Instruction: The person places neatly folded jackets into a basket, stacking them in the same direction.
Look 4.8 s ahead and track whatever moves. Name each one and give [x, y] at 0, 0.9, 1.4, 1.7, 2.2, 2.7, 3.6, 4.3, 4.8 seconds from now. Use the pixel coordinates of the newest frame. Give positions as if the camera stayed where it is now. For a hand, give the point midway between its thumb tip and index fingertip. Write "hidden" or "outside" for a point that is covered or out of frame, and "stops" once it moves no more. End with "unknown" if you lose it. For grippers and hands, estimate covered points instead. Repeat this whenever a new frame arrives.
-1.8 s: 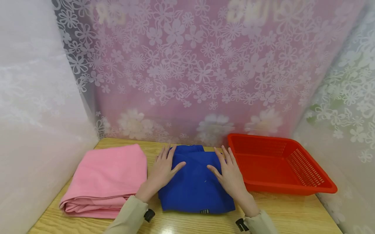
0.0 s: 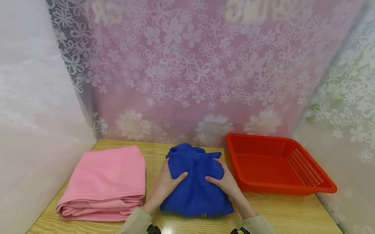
folded blue jacket: [196, 181] [199, 175] [208, 165] [224, 159] [263, 146] [279, 154] [274, 164] [270, 164] [267, 162]
left hand: [181, 165] [189, 156] [199, 146] [213, 140] [249, 126] [249, 136] [255, 151] [266, 170] [264, 172]
right hand: [215, 167] [212, 160] [223, 151] [238, 145] [278, 130] [296, 138] [290, 151] [284, 173] unknown

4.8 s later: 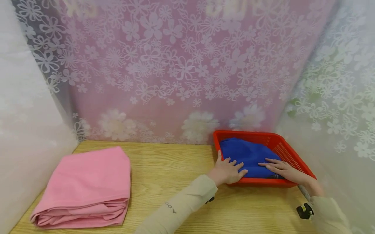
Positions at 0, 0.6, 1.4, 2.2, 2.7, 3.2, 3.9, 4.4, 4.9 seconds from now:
folded pink jacket: [88, 187] [88, 187] [88, 187] [88, 187] [88, 187] [89, 187] [100, 186] [106, 185] [115, 184]
left hand: [250, 169] [247, 170] [192, 156] [100, 161] [78, 172] [68, 175] [80, 175] [87, 173] [97, 172]

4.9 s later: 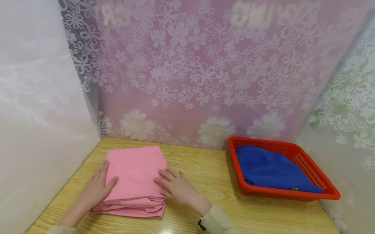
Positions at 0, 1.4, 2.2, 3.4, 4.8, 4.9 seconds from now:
folded pink jacket: [135, 181] [151, 182] [164, 184] [186, 186] stops
left hand: [118, 168] [136, 167] [150, 167] unknown
right hand: [161, 184] [175, 187] [188, 189] [209, 192] [210, 176] [210, 174]

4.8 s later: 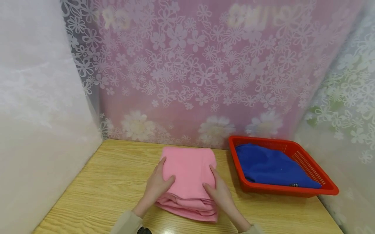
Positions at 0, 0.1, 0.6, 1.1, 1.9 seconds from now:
folded pink jacket: [188, 183] [189, 181] [202, 168] [236, 154] [279, 152]
left hand: [174, 166] [175, 164] [187, 151] [218, 135] [263, 142]
right hand: [211, 174] [211, 172] [224, 159] [260, 145] [302, 138]

